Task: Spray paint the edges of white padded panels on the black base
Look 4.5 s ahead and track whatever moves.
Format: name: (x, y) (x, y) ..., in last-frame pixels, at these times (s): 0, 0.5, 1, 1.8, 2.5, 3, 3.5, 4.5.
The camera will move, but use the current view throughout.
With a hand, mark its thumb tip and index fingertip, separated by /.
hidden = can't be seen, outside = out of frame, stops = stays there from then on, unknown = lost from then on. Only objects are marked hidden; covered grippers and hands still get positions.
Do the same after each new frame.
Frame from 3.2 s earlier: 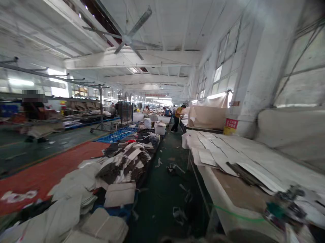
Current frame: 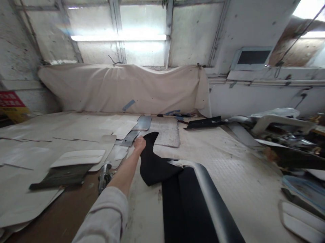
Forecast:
black masking sheet: (154, 164) (157, 142) (160, 141) (160, 141) (159, 142) (157, 143) (155, 142) (173, 210)
white padded panel with olive fabric: hidden (224, 193) (185, 204) (194, 201) (194, 200) (194, 201) (194, 198) (198, 199)
left hand: (145, 139)/(142, 139) (151, 119)/(148, 120) (149, 118)/(148, 118) (150, 120)/(150, 120) (149, 121)/(149, 122) (148, 123)/(148, 123) (144, 123)/(145, 122) outside

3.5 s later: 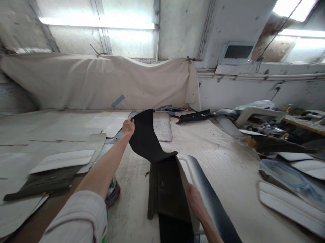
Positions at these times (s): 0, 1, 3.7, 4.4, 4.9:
black masking sheet: (146, 138) (167, 204) (160, 201) (162, 230) (163, 234)
white padded panel with olive fabric: (186, 189) (189, 189) (191, 194) stops
left hand: (133, 120)/(134, 118) outside/(186, 242) (154, 162)/(151, 156) (146, 227)/(143, 208) (147, 241)/(141, 218)
right hand: (189, 188)/(185, 189) (195, 198)/(186, 183) unknown

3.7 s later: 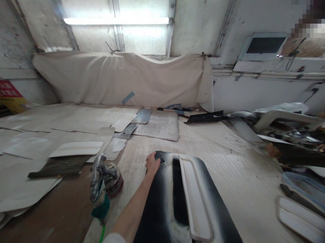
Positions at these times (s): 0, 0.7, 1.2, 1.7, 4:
black masking sheet: (160, 199) (160, 229) (161, 233) (157, 224) hidden
left hand: (158, 159)/(155, 153) (144, 223)/(143, 203) (144, 237)/(139, 213) outside unknown

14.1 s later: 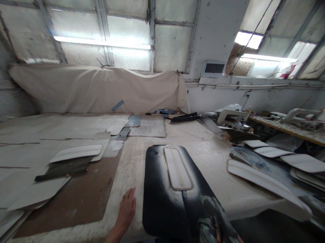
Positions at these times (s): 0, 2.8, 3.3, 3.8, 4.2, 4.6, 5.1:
spray gun with green hose: hidden hidden hidden (229, 225) (209, 187) (199, 165) (189, 159)
left hand: (133, 198)/(134, 189) (136, 208)/(135, 198) (136, 208)/(135, 198) (136, 207)/(134, 197) (134, 206)/(133, 195) (132, 205)/(132, 193) (132, 203)/(132, 192)

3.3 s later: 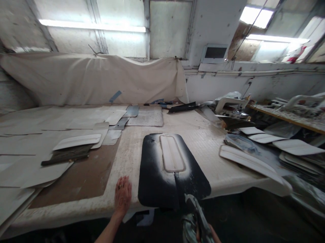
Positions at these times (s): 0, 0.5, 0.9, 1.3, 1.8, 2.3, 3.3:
spray gun with green hose: hidden (203, 192) (190, 163) (183, 145) (175, 141) (170, 141) (186, 172)

